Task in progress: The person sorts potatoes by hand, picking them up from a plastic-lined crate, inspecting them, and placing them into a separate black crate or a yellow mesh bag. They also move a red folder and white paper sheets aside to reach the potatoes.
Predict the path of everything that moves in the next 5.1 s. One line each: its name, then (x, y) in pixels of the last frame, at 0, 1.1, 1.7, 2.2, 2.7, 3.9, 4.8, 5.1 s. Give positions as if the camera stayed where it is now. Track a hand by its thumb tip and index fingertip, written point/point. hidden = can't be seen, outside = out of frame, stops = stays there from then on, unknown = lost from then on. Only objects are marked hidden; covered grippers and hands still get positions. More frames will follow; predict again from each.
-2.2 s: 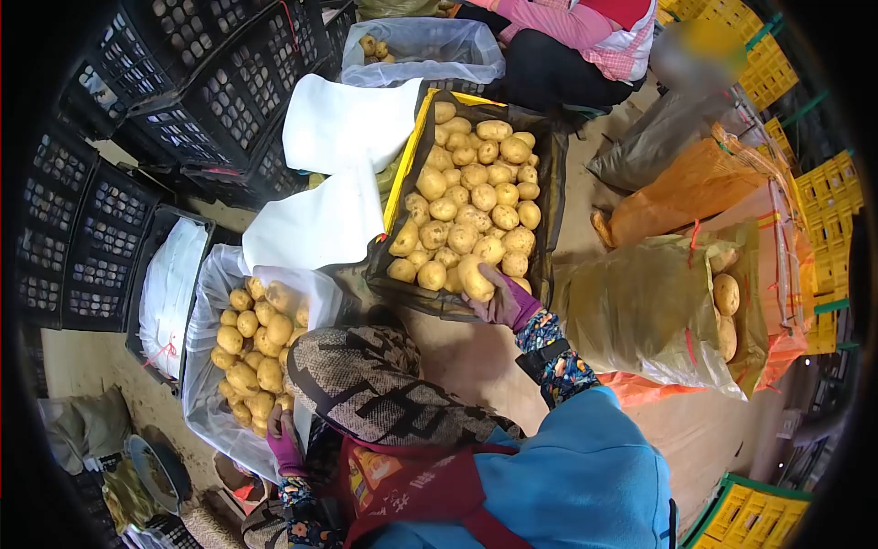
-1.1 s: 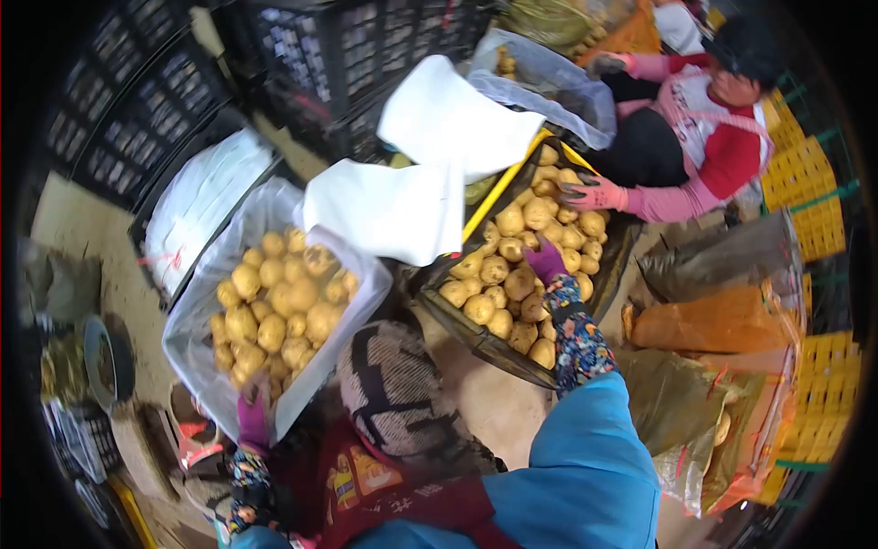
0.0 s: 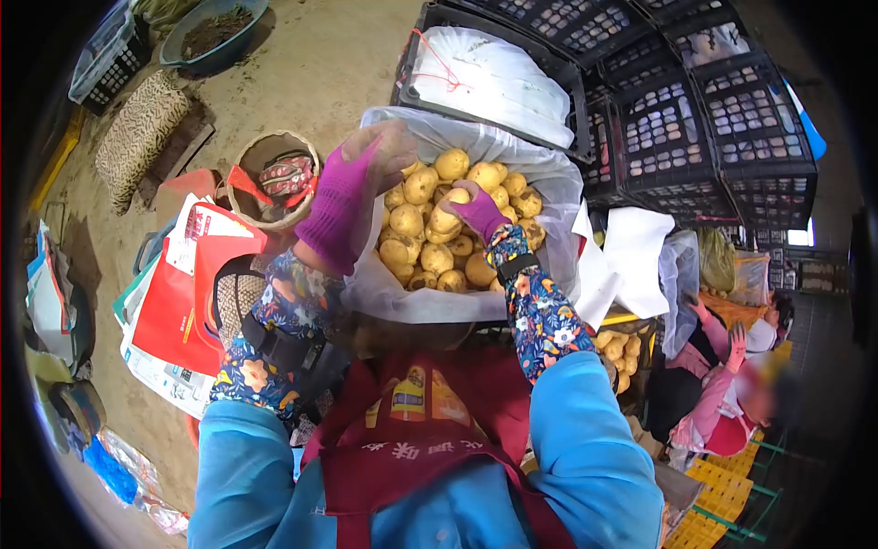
plump yellow potato: (450, 210) (498, 215) (494, 220) (498, 234) (646, 441) (557, 408) (593, 405) (637, 374)
left hand: (389, 134)/(404, 128) (488, 219)/(471, 180) (470, 216)/(467, 188) (478, 219)/(489, 189) (415, 274)/(415, 262) (418, 280)/(411, 274) (416, 278)/(409, 274) (406, 274)/(398, 271)
right hand: (441, 203)/(454, 184) (532, 200)/(482, 206) (512, 236)/(489, 212) (493, 232)/(544, 197) (659, 446)/(653, 431) (555, 411)/(568, 398) (590, 401)/(600, 403) (632, 370)/(643, 378)

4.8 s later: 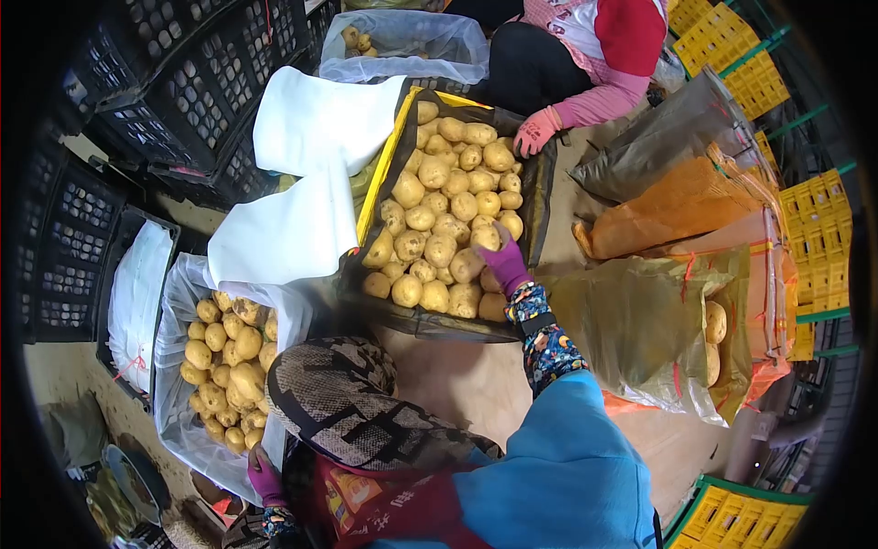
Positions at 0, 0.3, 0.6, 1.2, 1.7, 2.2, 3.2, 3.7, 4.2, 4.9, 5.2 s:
plump yellow potato: (486, 239) (470, 151) (471, 148) (462, 153) (461, 145) hidden hidden hidden hidden hidden hidden
large oval potato: hidden hidden hidden hidden hidden hidden hidden hidden (208, 483) (191, 457) (159, 473)
left hand: (258, 450)/(261, 445) (257, 453)/(261, 450) (258, 457)/(261, 456) (261, 445)/(265, 446) (259, 452)/(262, 453) (258, 450)/(262, 449) (258, 447)/(263, 448) (257, 452)/(256, 448) (150, 492)/(149, 474) (140, 497)/(140, 477) (170, 459)/(164, 442)
right hand: (472, 248)/(492, 222) (457, 160)/(483, 137) (461, 152)/(487, 137) (455, 160)/(453, 146) (458, 162)/(464, 139) (465, 303)/(474, 284) (448, 158)/(449, 145) (461, 184)/(460, 174) (167, 395)/(160, 376) (203, 443)/(204, 436) (176, 440)/(191, 455)

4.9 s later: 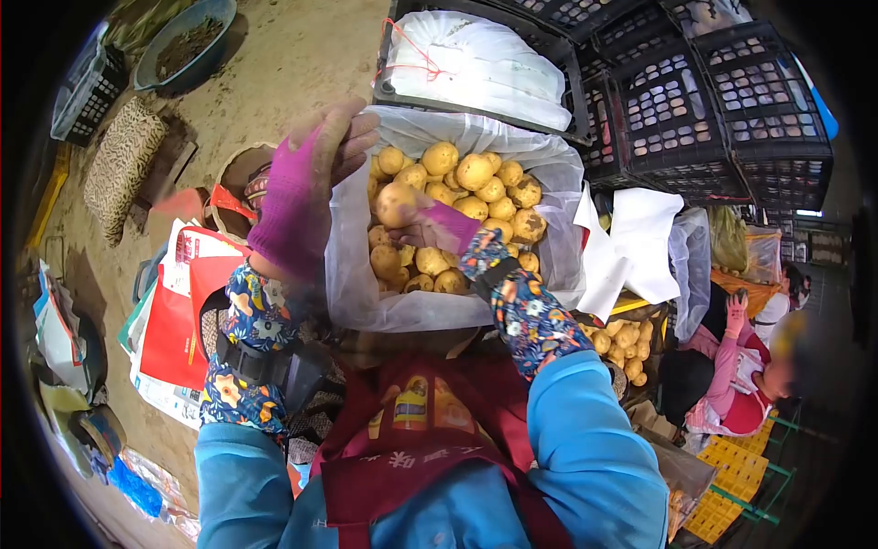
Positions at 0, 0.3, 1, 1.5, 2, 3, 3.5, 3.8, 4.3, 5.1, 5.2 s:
large oval potato: (397, 205) (463, 209) (354, 153) (442, 213) (527, 326) (508, 319) (503, 294) (424, 282) (435, 290) (414, 281) (419, 283)
blemished yellow potato: hidden hidden hidden (483, 185) (533, 244) (521, 237) (680, 291) (633, 396) (633, 400) (630, 380) (629, 379)
left hand: (341, 117)/(361, 109) (456, 212)/(442, 175) (372, 175)/(348, 121) (427, 193)/(433, 154) (533, 278)/(532, 231) (510, 258)/(508, 192) (494, 253)/(506, 219) (418, 260)/(430, 235) (424, 280)/(443, 252) (421, 263)/(414, 247) (425, 266)/(419, 249)
right hand: (404, 212)/(390, 199) (470, 211)/(430, 224) (362, 196)/(360, 176) (508, 167)/(465, 168) (540, 230)/(537, 220) (527, 222)/(527, 191) (652, 304)/(668, 250) (640, 385)/(631, 371) (631, 393)/(631, 397) (620, 379)/(632, 384) (618, 378)/(630, 384)

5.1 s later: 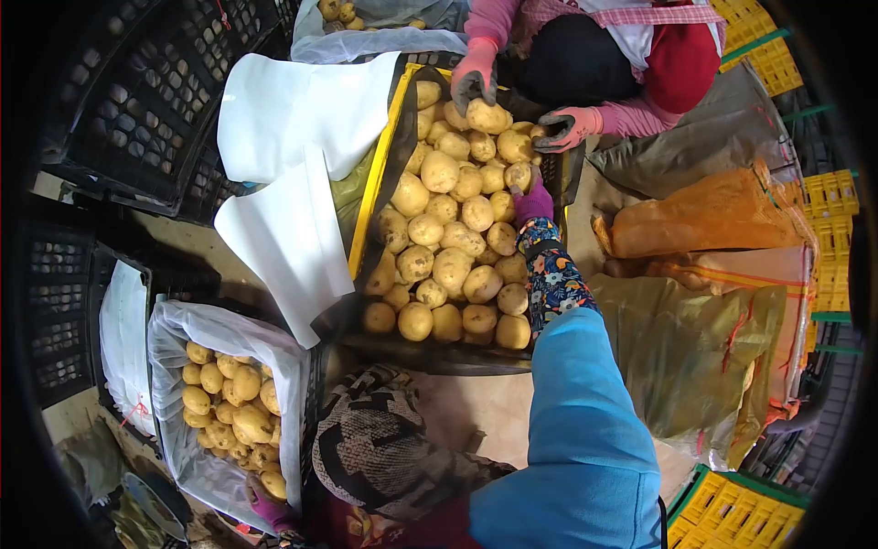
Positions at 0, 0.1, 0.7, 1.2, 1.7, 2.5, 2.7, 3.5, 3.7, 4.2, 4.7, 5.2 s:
large oval potato: (274, 483) (274, 483) (255, 465) (263, 459) (266, 461) (267, 460) (268, 461) (269, 460) (268, 458) (271, 456) hidden hidden
black mesh crate liner: (460, 226) (460, 226) (460, 226) (460, 226) (460, 226) (460, 226) (460, 226) (460, 226) (465, 236) (459, 256) stops
left hand: (259, 479)/(252, 473) (260, 479)/(251, 473) (256, 464)/(241, 453) (268, 461)/(249, 446) (278, 463)/(244, 454) (280, 464)/(246, 457) (278, 465)/(247, 458) (268, 463)/(246, 451) (263, 462)/(252, 445) (274, 463)/(248, 456) (240, 464)/(241, 451) (295, 315)/(312, 287)
right hand: (513, 189)/(533, 167) (512, 190)/(534, 167) (424, 328)/(426, 294) (457, 375)/(456, 346) unknown

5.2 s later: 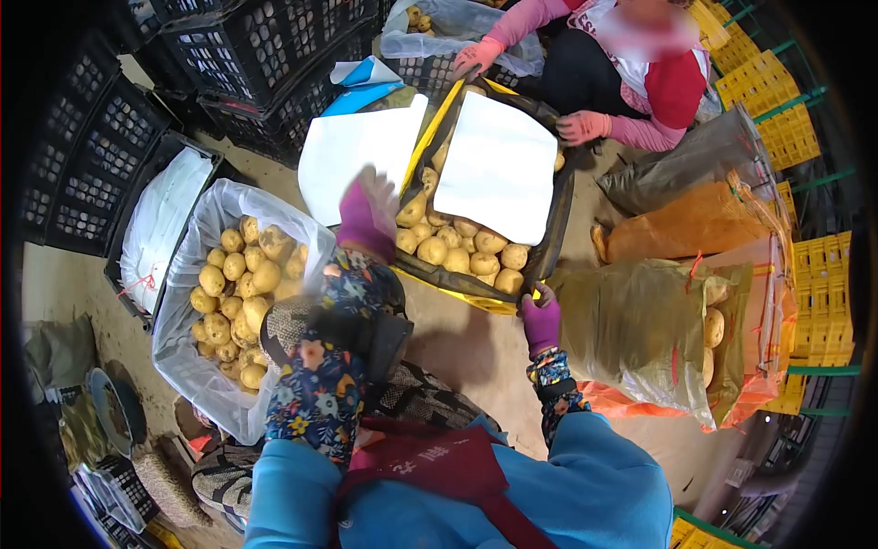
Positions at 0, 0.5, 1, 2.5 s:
white paper sheet with red print: (357, 158) (353, 157) (353, 178) (353, 178)
black mesh crate liner: (477, 199) (480, 197) (474, 203) (491, 185)
left hand: (364, 172)/(376, 169) (380, 242)/(377, 243) (393, 237)/(387, 236) (473, 288)/(470, 266)
right hand: (525, 296)/(531, 285) (355, 195)/(363, 177) (448, 301)/(470, 256) (470, 284)/(473, 270)

